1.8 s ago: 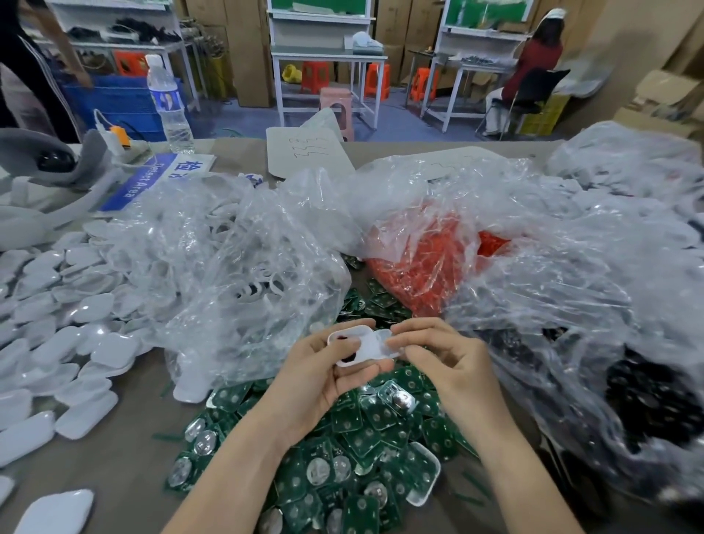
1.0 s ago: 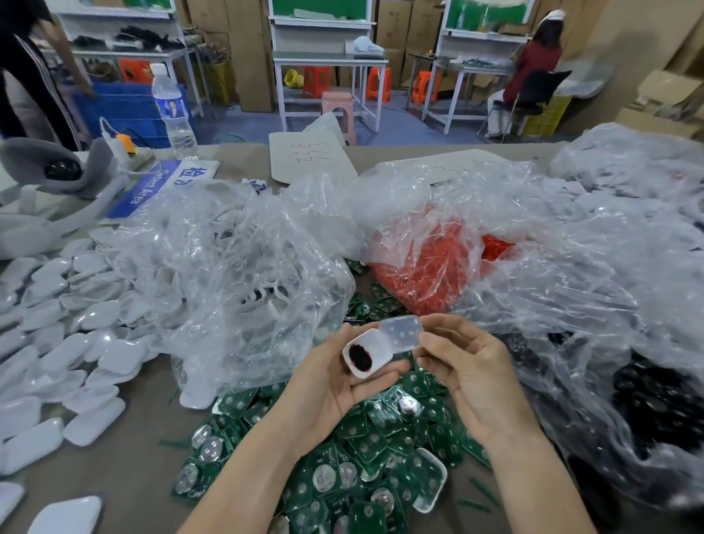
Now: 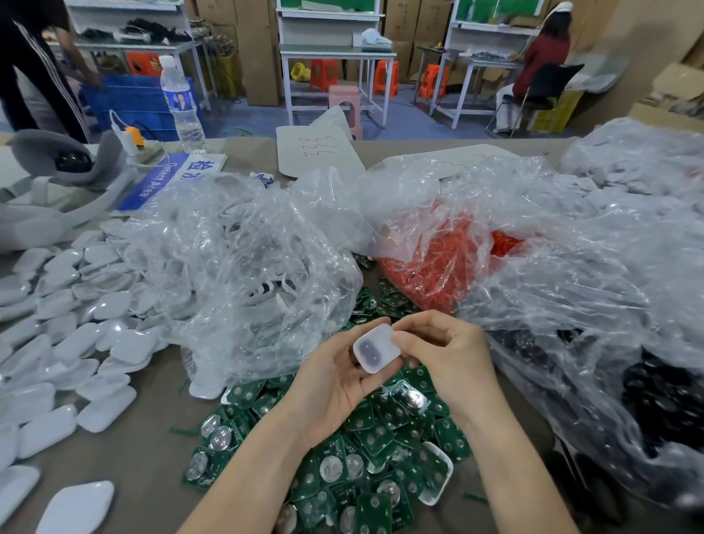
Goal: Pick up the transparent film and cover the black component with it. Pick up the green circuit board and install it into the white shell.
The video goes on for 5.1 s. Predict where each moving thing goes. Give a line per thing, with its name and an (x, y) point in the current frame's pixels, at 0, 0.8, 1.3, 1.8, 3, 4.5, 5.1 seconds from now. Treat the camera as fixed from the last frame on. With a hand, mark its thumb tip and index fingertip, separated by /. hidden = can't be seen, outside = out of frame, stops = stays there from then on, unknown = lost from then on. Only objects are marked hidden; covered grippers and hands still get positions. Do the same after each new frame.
white shell with black insert: (376, 349) (375, 350) (374, 350) (375, 351) (384, 345) (376, 350) (390, 356)
green circuit board: hidden hidden hidden hidden hidden (454, 372) (417, 323)
left hand: (371, 330)/(394, 325) (368, 330)/(395, 327) (365, 329)/(391, 327) (367, 351)/(390, 329) (376, 348)/(394, 325) (394, 367)/(388, 333) (401, 378)/(392, 340)
right hand: (390, 336)/(391, 332) (384, 339)/(385, 338) (378, 343)/(377, 341) (379, 341)/(379, 339) (398, 337)/(394, 325) (432, 382)/(436, 370) (430, 325)/(422, 314)

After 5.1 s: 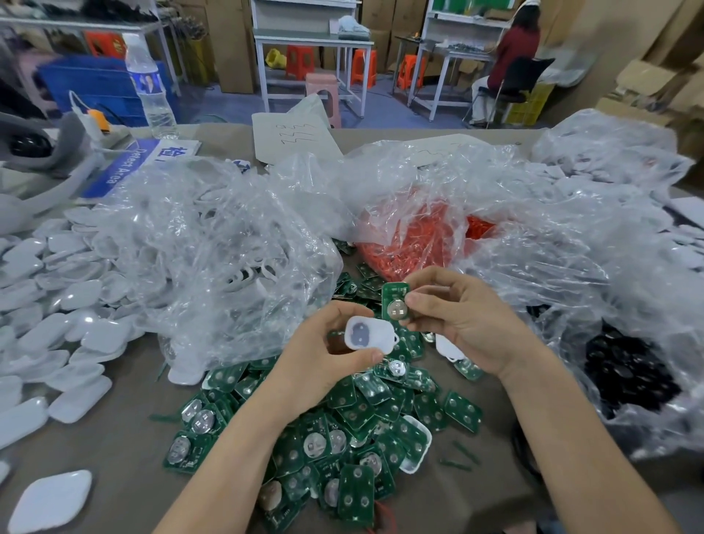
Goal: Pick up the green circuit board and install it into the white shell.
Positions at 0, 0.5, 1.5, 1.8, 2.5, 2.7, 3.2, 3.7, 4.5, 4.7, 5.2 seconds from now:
green circuit board: (396, 302) (392, 301) (374, 323) (373, 324) (370, 330) (371, 332) (373, 336) (364, 328) stops
left hand: (381, 356)/(372, 319) (382, 352)/(374, 309) (358, 319)/(385, 302) (358, 320)/(381, 300) (371, 339)/(384, 306) (367, 343)/(386, 311) (375, 343)/(392, 318) (367, 339)/(375, 293) (357, 345)/(379, 297) (356, 346)/(379, 299) (365, 333)/(381, 311)
right hand: (409, 303)/(400, 293) (403, 303)/(392, 289) (386, 310)/(381, 308) (383, 310)/(380, 309) (379, 318)/(383, 304) (377, 321)/(382, 308) (378, 327)/(382, 317) (378, 334)/(375, 307) (369, 344)/(375, 329) (368, 344)/(374, 330) (384, 323)/(387, 309)

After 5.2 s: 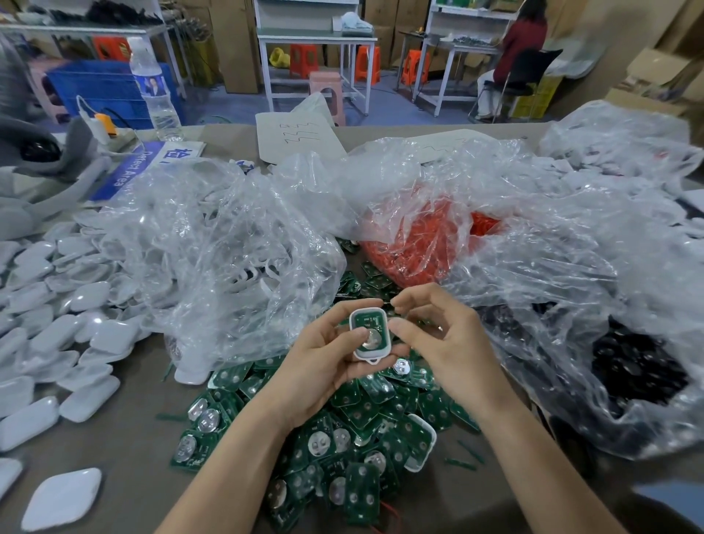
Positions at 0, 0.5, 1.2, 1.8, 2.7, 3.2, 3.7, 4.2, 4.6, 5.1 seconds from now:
white shell with black insert: (370, 335) (375, 337) (377, 331) (374, 330) (376, 335) (379, 338) (376, 333) (343, 338) (329, 333) (332, 336)
green circuit board: (370, 331) (375, 334) (377, 327) (374, 326) (376, 332) (379, 334) (376, 329) (343, 335) (328, 329) (332, 332)
left hand: (368, 331)/(385, 309) (379, 334)/(388, 316) (374, 338)/(387, 317) (372, 335)/(369, 321) (376, 339)/(369, 318) (378, 344)/(372, 322) (376, 336)/(372, 312) (344, 337)/(348, 318) (331, 331)/(339, 304) (335, 334)/(345, 308)
right hand: (388, 321)/(390, 308) (379, 328)/(377, 324) (374, 336)/(376, 325) (373, 331)/(374, 318) (382, 328)/(370, 319) (378, 329)/(373, 324) (379, 329)/(377, 314) (358, 252)/(354, 249) (327, 208)/(318, 209) (390, 202)/(376, 200)

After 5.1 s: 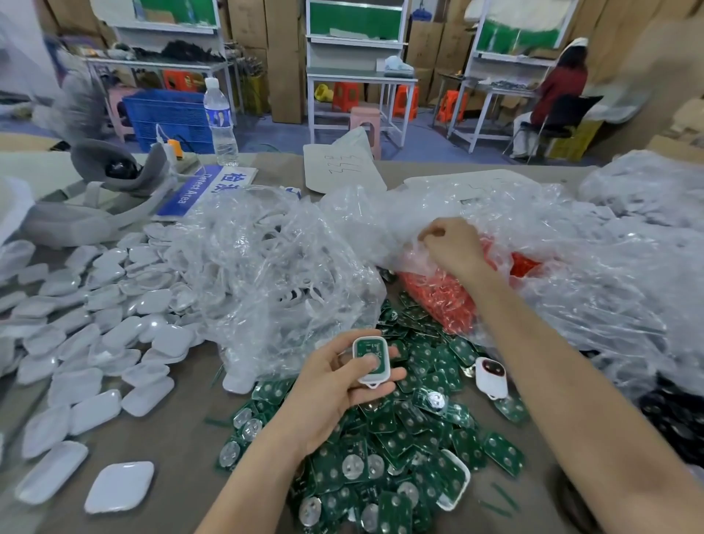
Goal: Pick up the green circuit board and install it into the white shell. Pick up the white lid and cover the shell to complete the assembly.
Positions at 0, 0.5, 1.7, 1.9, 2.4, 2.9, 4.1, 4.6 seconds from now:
white shell with black insert: (371, 361) (372, 363) (377, 380) (375, 375) (370, 362) (363, 354) (368, 361) (372, 369)
white lid: hidden hidden hidden hidden (272, 247) (390, 362) (389, 368) (401, 368)
left hand: (375, 359)/(385, 336) (374, 363)/(387, 337) (376, 369)/(390, 354) (363, 378)/(373, 370) (361, 366)/(378, 338) (355, 358)/(372, 331) (371, 363)/(379, 334) (373, 376)/(387, 341)
right hand: (431, 237)/(417, 235) (414, 261)/(409, 268) (184, 290)/(172, 297) (171, 349)/(157, 340) (269, 254)/(266, 247) (382, 385)/(402, 382) (384, 388)/(379, 348) (398, 388)/(388, 347)

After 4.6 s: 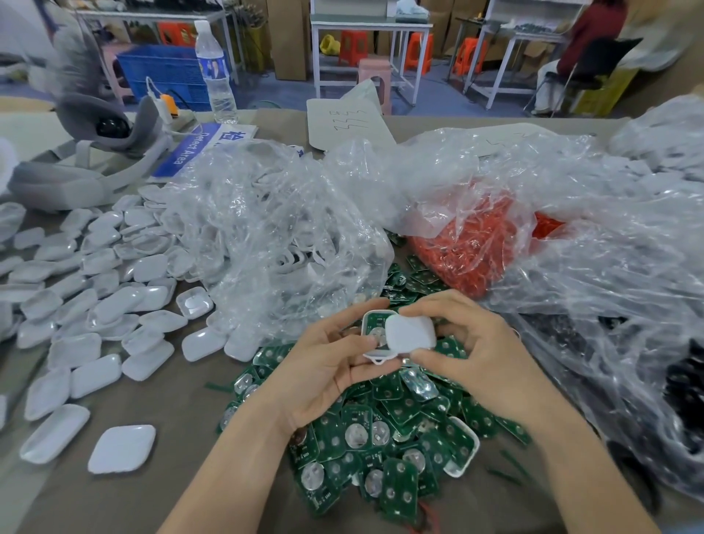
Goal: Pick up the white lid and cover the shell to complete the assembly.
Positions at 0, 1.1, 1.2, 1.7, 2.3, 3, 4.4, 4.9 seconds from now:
white shell with black insert: (378, 335) (401, 339) (401, 340) (395, 340) (395, 337) (387, 343) (419, 348) (467, 374)
white lid: (410, 334) (410, 334) (407, 336) (398, 336) (398, 336) (386, 339) hidden hidden
left hand: (380, 342)/(395, 306) (382, 340)/(412, 330) (383, 340)/(412, 331) (391, 348)/(404, 331) (381, 345)/(394, 329) (388, 328)/(390, 331) (391, 339)/(412, 323) (446, 375)/(462, 361)
right hand: (407, 355)/(397, 312) (408, 355)/(395, 314) (406, 357)/(393, 317) (396, 360)/(389, 320) (404, 343)/(405, 326) (395, 336)/(395, 330) (413, 361)/(421, 348) (465, 374)/(466, 363)

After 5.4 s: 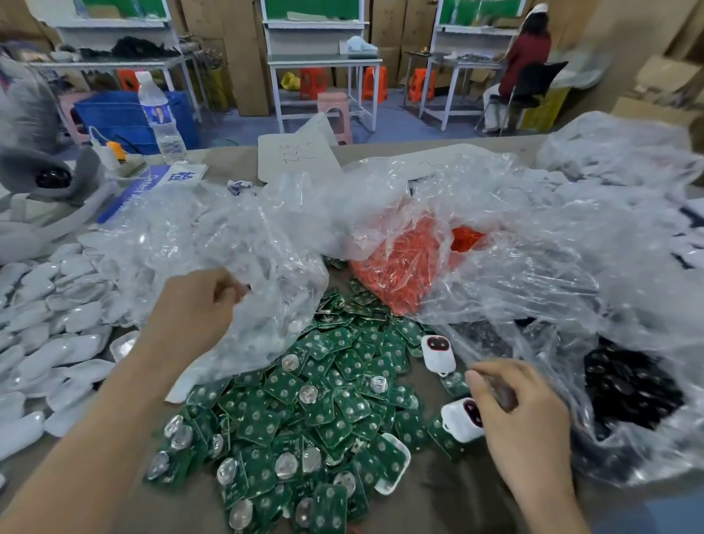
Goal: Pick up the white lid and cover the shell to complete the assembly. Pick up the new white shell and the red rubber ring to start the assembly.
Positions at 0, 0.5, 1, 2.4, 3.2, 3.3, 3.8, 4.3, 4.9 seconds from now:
white shell with open holes: hidden hidden (274, 217) (345, 320) (353, 320) (353, 320) (354, 329) (361, 326) (360, 323)
red rubber ring: hidden hidden hidden (385, 297) (364, 327) (364, 328) (360, 325) (362, 333) (359, 331)
left hand: (224, 284)/(245, 288) (250, 290)/(262, 279) (262, 209)/(283, 206) (340, 312)/(362, 297) (363, 341)/(365, 301) (363, 341)/(361, 303) (351, 332)/(365, 298) (364, 348)/(367, 302) (358, 348)/(377, 321)
right hand: (468, 378)/(464, 374) (363, 376)/(354, 379) (463, 237)/(465, 235) (387, 295)/(386, 283) (362, 339)/(369, 307) (361, 339)/(363, 314) (355, 336)/(359, 314) (364, 347)/(351, 330) (357, 343)/(347, 326)

